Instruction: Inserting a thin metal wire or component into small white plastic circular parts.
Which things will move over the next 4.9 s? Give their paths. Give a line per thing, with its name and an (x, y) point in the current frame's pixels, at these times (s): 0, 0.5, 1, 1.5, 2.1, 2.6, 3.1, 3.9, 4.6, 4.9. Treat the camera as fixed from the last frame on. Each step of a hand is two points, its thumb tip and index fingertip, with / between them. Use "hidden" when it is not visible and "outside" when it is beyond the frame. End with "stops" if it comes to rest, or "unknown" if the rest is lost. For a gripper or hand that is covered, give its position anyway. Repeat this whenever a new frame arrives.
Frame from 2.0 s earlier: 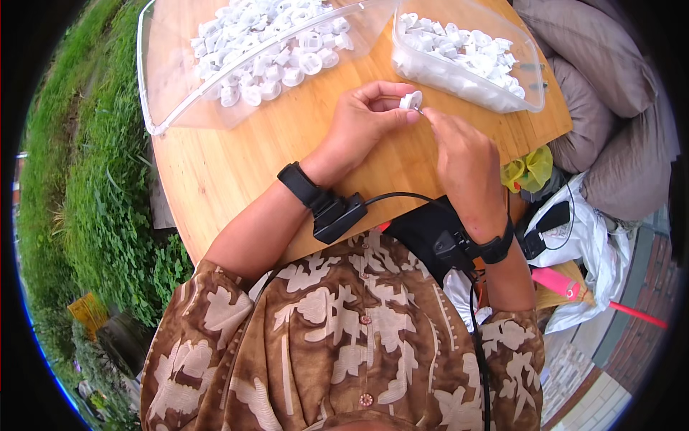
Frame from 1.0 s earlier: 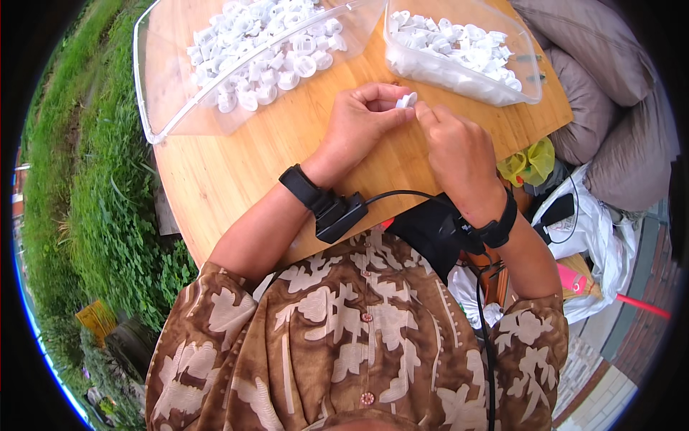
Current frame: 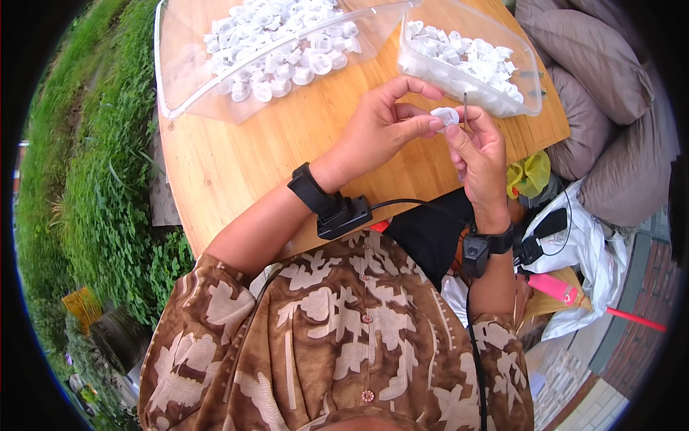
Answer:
thin metal pick tool: (466, 111) (468, 124) (464, 139) (477, 167) (479, 148) (465, 142) (472, 119) (467, 36) (507, 31) (400, 148)
white round plastic part: (445, 119) (439, 128) (430, 141) (438, 171) (437, 156) (428, 143) (439, 133) hidden hidden hidden
white round plastic part: hidden hidden hidden hidden hidden hidden hidden hidden (497, 38) (398, 146)
left hand: (438, 122)/(439, 102) (426, 137)/(426, 121) (418, 153)/(424, 139) (428, 186)/(434, 175) (425, 165)/(429, 146) (422, 150)/(421, 127) (422, 151)/(425, 117) (392, 104)/(389, 77) (384, 91)/(384, 75) (399, 105)/(405, 89)
right hand: (449, 126)/(450, 118) (452, 132)/(448, 123) (443, 146)/(444, 145) (449, 173)/(450, 168) (451, 153)/(447, 141) (442, 149)/(444, 125) (449, 137)/(447, 122) (473, 51)/(469, 40) (496, 40)/(490, 30) (413, 143)/(386, 100)

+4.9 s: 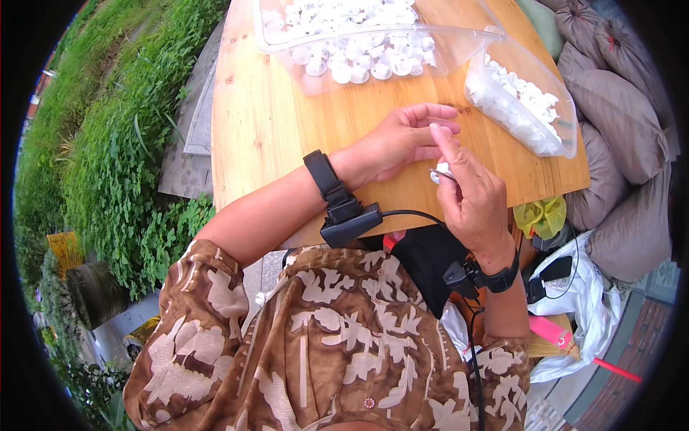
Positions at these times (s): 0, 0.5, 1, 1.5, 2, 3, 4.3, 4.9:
thin metal pick tool: (442, 175) (410, 200) (477, 171) (486, 169) (478, 167) (482, 192) (493, 180) (482, 224)
white round plastic part: (441, 172) (413, 198) (450, 180) (449, 176) (444, 166) (448, 165) (451, 179) (450, 185)
left hand: (447, 130)/(453, 114) (453, 148)/(460, 130) (448, 188)/(458, 163) (442, 175)/(447, 159) (440, 172)/(443, 158) (438, 174)/(444, 157) (441, 181)/(448, 165) (439, 189)/(446, 169)
right hand: (454, 172)/(441, 125) (427, 201)/(412, 159) (454, 180)/(457, 168) (460, 179)/(458, 172) (455, 172)/(453, 161) (456, 182)/(462, 169) (466, 180)/(462, 170) (466, 195)/(467, 190)

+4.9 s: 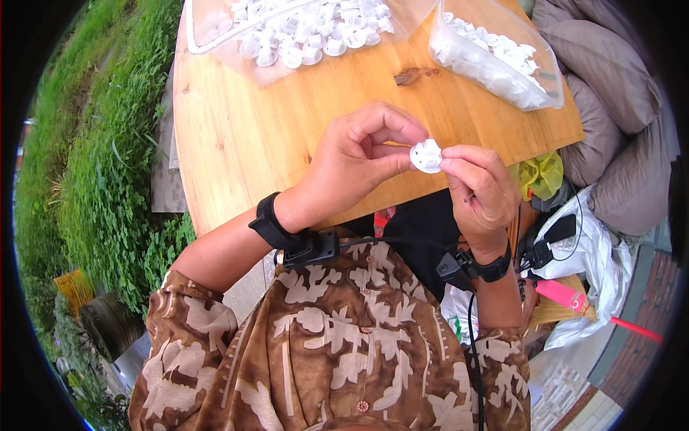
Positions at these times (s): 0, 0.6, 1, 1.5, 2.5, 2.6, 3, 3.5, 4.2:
thin metal pick tool: (470, 196) (509, 219) hidden hidden hidden (616, 188) (522, 61) (553, 49) (468, 119)
white round plastic part: (426, 156) (491, 200) (522, 317) (498, 339) hidden hidden hidden hidden hidden
white round plastic part: hidden hidden hidden hidden hidden hidden hidden (532, 53) (413, 123)
left hand: (415, 162)/(419, 139) (417, 205)/(429, 172) (380, 139)/(384, 111) (357, 124)/(363, 101) (391, 153)/(399, 132) (388, 147)/(395, 144) (401, 159)/(406, 171) (401, 163)/(413, 159) (404, 141)/(411, 109)
right hand: (448, 165)/(447, 159) (499, 210)/(507, 201) (520, 319)/(520, 317) (496, 339)/(495, 341) (599, 249)/(597, 242) (603, 178)/(600, 168) (528, 75)/(522, 66) (538, 59)/(537, 54) (425, 130)/(430, 127)

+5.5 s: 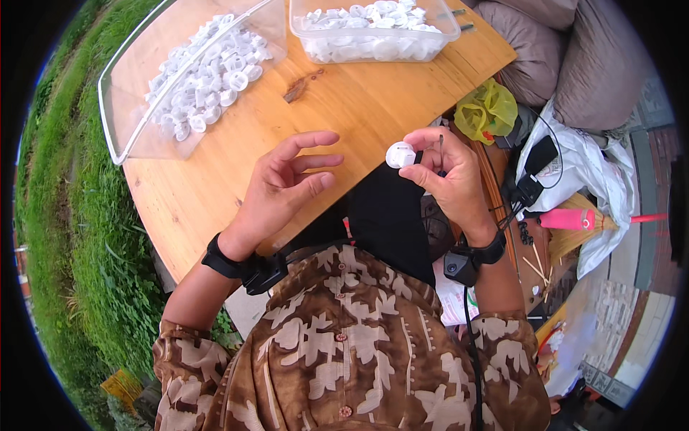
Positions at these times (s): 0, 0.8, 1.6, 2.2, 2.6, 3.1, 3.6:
thin metal pick tool: (441, 152) hidden (586, 148) (412, 12) (397, 16) outside (378, 19)
white round plastic part: (401, 155) (532, 293) hidden hidden hidden hidden hidden
left hand: (330, 178)/(331, 138) (284, 161)/(287, 133) (308, 176)/(310, 148) (311, 193)/(319, 165) stops
right hand: (404, 167)/(408, 143) (524, 290)/(526, 295) (568, 140)/(566, 130) (419, 17)/(404, 11) (408, 29)/(393, 19) (409, 15)/(401, 9) (395, 29)/(380, 20)

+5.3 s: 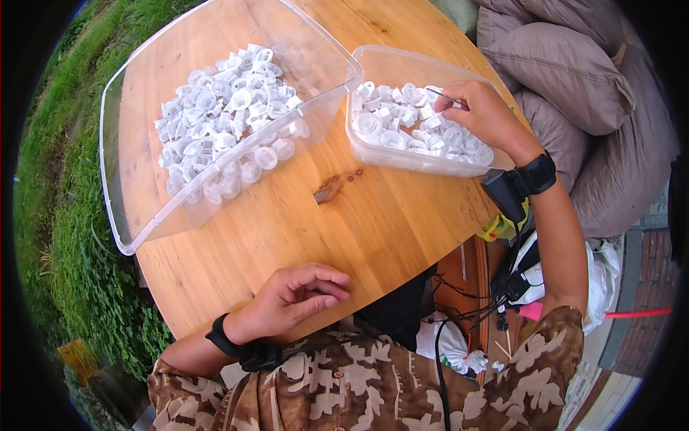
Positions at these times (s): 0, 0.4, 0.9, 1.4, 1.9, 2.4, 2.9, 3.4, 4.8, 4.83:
thin metal pick tool: (446, 97) (457, 94) (362, 280) (375, 272) (375, 310) (389, 274) (388, 267) (394, 296) (363, 288) (364, 288)
white round plastic part: hidden (441, 113) (345, 286) (329, 279) (337, 284) (332, 279) (335, 284) (339, 291) (338, 284) (338, 283)
left hand: (333, 302)/(347, 282) (334, 301)/(348, 280) (338, 307)/(337, 248) (331, 298)/(328, 269) (324, 299)/(329, 258) (327, 296)/(331, 266) (328, 299)/(332, 273) (330, 304)/(333, 280) (335, 303)/(336, 267) (335, 302)/(336, 267)
right hand: (448, 113)/(447, 109) (452, 113)/(451, 110) (368, 278)/(362, 273) (348, 280)/(351, 274) (362, 286)/(355, 291) (358, 285)/(353, 267) (352, 283)/(348, 271) (356, 292)/(357, 282) (378, 299)/(364, 284) (379, 298)/(365, 284)

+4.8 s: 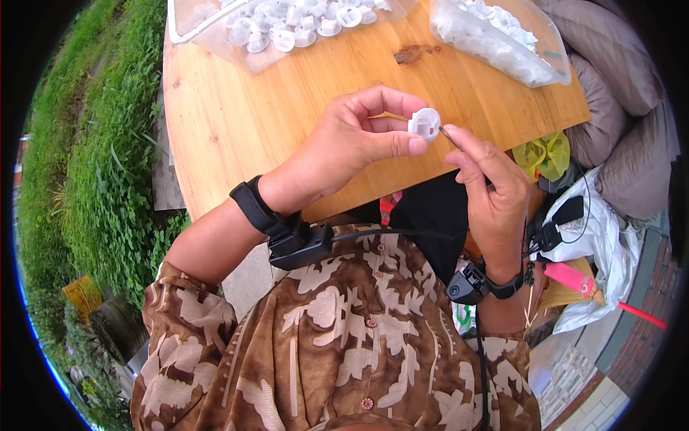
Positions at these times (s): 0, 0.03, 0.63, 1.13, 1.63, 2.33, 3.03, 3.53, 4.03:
thin metal pick tool: (449, 137) (450, 137) (439, 131) (438, 133) (434, 140) (457, 135) (441, 130) (433, 132) hidden
white round plastic part: (424, 125) (424, 125) (424, 126) (425, 127) (424, 138) (427, 135) (426, 125) (424, 123) (424, 144)
left hand: (419, 146)/(422, 109) (419, 145)/(422, 109) (418, 145)/(420, 113) (418, 147)/(419, 117) (416, 154)/(421, 129) (418, 150)/(423, 126) (419, 146)/(424, 110) (421, 142)/(424, 111) (420, 158)/(427, 136)
right hand: (461, 156)/(454, 126) (462, 156)/(455, 127) (456, 159)/(448, 132) (458, 160)/(447, 134) (467, 172)/(449, 144) (480, 160)/(468, 138) (460, 158)/(453, 130) (456, 161)/(446, 131) (454, 172)/(452, 166)

